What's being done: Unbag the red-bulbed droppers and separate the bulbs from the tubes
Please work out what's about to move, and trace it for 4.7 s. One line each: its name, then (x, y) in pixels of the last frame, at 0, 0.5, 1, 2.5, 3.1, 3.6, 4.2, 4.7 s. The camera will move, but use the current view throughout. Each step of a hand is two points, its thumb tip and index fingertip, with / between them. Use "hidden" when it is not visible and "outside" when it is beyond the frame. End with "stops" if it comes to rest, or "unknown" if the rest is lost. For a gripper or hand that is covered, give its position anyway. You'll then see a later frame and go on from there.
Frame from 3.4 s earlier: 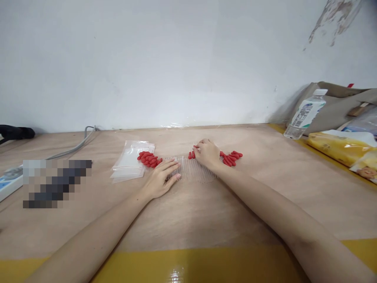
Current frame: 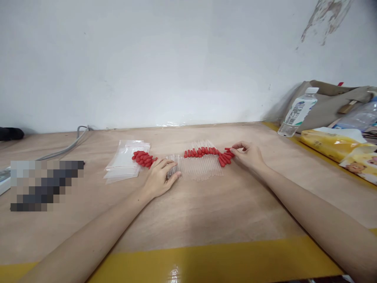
red rubber bulb: hidden hidden (216, 151) (194, 180) (196, 182) (217, 163) (240, 143) (235, 149)
clear dropper tube: hidden hidden (212, 145) (188, 180) (188, 181) (167, 163) (162, 161) hidden
left hand: (179, 172)/(179, 165) (177, 171)/(179, 165) (177, 171)/(179, 166) (187, 182)/(190, 179) (185, 185)/(188, 184) (163, 170)/(166, 167) (159, 164)/(163, 162) (169, 170)/(168, 167)
right hand: (232, 149)/(232, 148) (234, 143)/(233, 145) (214, 149)/(219, 151) (193, 181)/(192, 179) (198, 182)/(195, 180) (217, 166)/(214, 164) (241, 145)/(240, 143) (234, 148)/(232, 149)

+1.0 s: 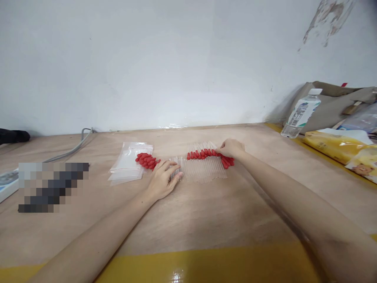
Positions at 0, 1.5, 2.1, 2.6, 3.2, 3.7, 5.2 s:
red rubber bulb: (219, 153) (198, 182) (200, 184) (221, 165) (243, 145) (238, 151) hidden
clear dropper tube: (215, 146) (192, 182) (192, 183) (171, 165) (166, 163) hidden hidden
left hand: (181, 173)/(182, 168) (191, 184)/(194, 181) (189, 187)/(192, 186) (167, 172)/(170, 169) (163, 166)/(166, 164) (172, 172)/(172, 168) (175, 173)/(175, 158)
right hand: (217, 150)/(222, 153) (197, 183)/(196, 181) (202, 184)/(199, 182) (221, 168)/(218, 166) (244, 146)/(243, 144) (237, 149)/(235, 150) (209, 156)/(208, 151)

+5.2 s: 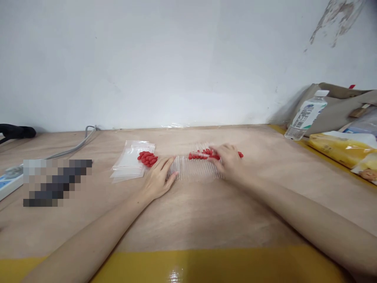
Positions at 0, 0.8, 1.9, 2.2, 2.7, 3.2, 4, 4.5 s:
red rubber bulb: (214, 156) (201, 184) (232, 153) (248, 141) (235, 151) (236, 153) hidden hidden
clear dropper tube: (203, 153) (194, 183) (169, 159) (175, 160) hidden hidden hidden hidden
red rubber bulb: hidden hidden hidden hidden hidden hidden (217, 152) (209, 172)
clear dropper tube: hidden hidden hidden hidden hidden hidden (214, 146) (196, 172)
left hand: (176, 172)/(177, 157) (192, 184)/(195, 183) (166, 165)/(172, 158) (173, 163)/(178, 159) (185, 176)/(184, 162) (182, 181)/(183, 166) (182, 181)/(180, 162) (186, 179)/(191, 165)
right hand: (211, 156)/(209, 151) (201, 185)/(198, 182) (233, 155)/(230, 151) (248, 143)/(246, 142) (238, 153)/(237, 145) (240, 149)/(238, 148) (220, 146)/(221, 151) (216, 173)/(212, 171)

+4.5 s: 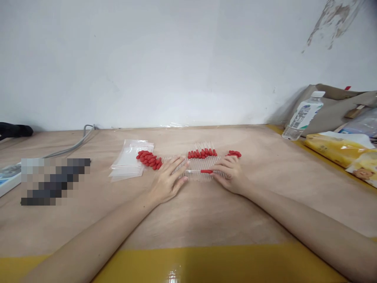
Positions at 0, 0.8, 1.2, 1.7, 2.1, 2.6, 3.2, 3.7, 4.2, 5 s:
red rubber bulb: (207, 171) (198, 180) (200, 185) (228, 161) (248, 145) (239, 147) (235, 155) (232, 152) hidden hidden
clear dropper tube: (194, 171) (193, 180) (194, 184) (186, 176) (162, 157) (166, 165) hidden hidden hidden hidden
red rubber bulb: hidden hidden hidden hidden hidden hidden hidden hidden (214, 152) (209, 172)
clear dropper tube: hidden hidden hidden hidden hidden hidden hidden hidden (211, 145) (196, 172)
left hand: (184, 178)/(190, 164) (194, 184)/(196, 180) (192, 187)/(195, 186) (177, 178)/(182, 176) (159, 164)/(165, 157) (175, 176)/(173, 163) (173, 181)/(177, 167) (175, 179)/(180, 169) (174, 178)/(180, 169) (185, 181)/(190, 166)
right hand: (214, 172)/(210, 170) (199, 184)/(196, 179) (200, 185)/(199, 185) (215, 176)/(211, 175) (242, 146)/(243, 145) (241, 149)/(241, 144) (232, 156)/(234, 151) (230, 149)/(228, 151) (215, 151)/(218, 152) (211, 173)/(205, 170)

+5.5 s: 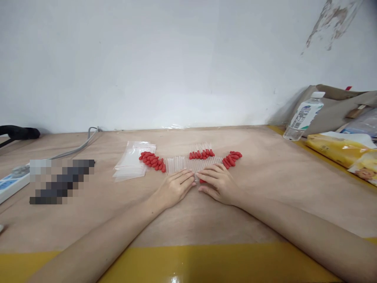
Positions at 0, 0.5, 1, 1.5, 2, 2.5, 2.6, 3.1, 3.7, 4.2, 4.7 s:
red rubber bulb: (202, 181) (201, 185) (204, 186) (227, 159) (237, 149) (236, 155) (235, 155) (236, 153) hidden hidden hidden
clear dropper tube: (195, 178) (195, 184) (197, 186) (180, 167) (183, 162) hidden hidden hidden hidden hidden hidden
red rubber bulb: hidden hidden hidden hidden hidden hidden hidden hidden (211, 151) (217, 155) (203, 182)
clear dropper tube: hidden hidden hidden hidden hidden hidden hidden hidden (208, 145) (208, 151) (197, 181)
left hand: (195, 184)/(197, 179) (194, 187)/(197, 186) (193, 189)/(198, 188) (174, 171)/(178, 168) (180, 167)/(188, 162) (190, 176)/(192, 167) (189, 175)/(192, 167) (188, 175)/(191, 169) (187, 176)/(191, 169) (186, 175)/(188, 158) (196, 184)/(199, 179)
right hand: (201, 187)/(197, 178) (202, 187)/(197, 184) (208, 188)/(201, 186) (230, 163)/(225, 159) (242, 151)/(238, 149) (233, 157)/(232, 159) (233, 156)/(231, 158) (229, 150)/(229, 154) (210, 148)/(213, 150) (215, 155)/(213, 155) (203, 183)/(201, 182)

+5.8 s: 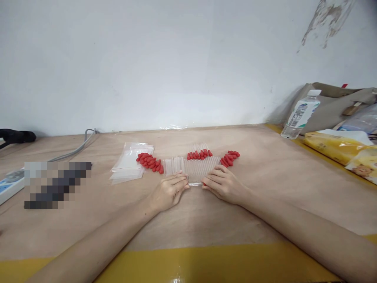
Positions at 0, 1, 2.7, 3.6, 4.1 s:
red rubber bulb: (204, 185) (237, 147) hidden hidden hidden
clear dropper tube: (194, 184) (187, 163) hidden hidden hidden
left hand: (188, 187)/(192, 185) (183, 168)/(195, 159) (187, 184)/(192, 175) (191, 184)/(194, 180) (189, 188)/(193, 187)
right hand: (204, 185)/(202, 183) (238, 149)/(238, 145) unknown

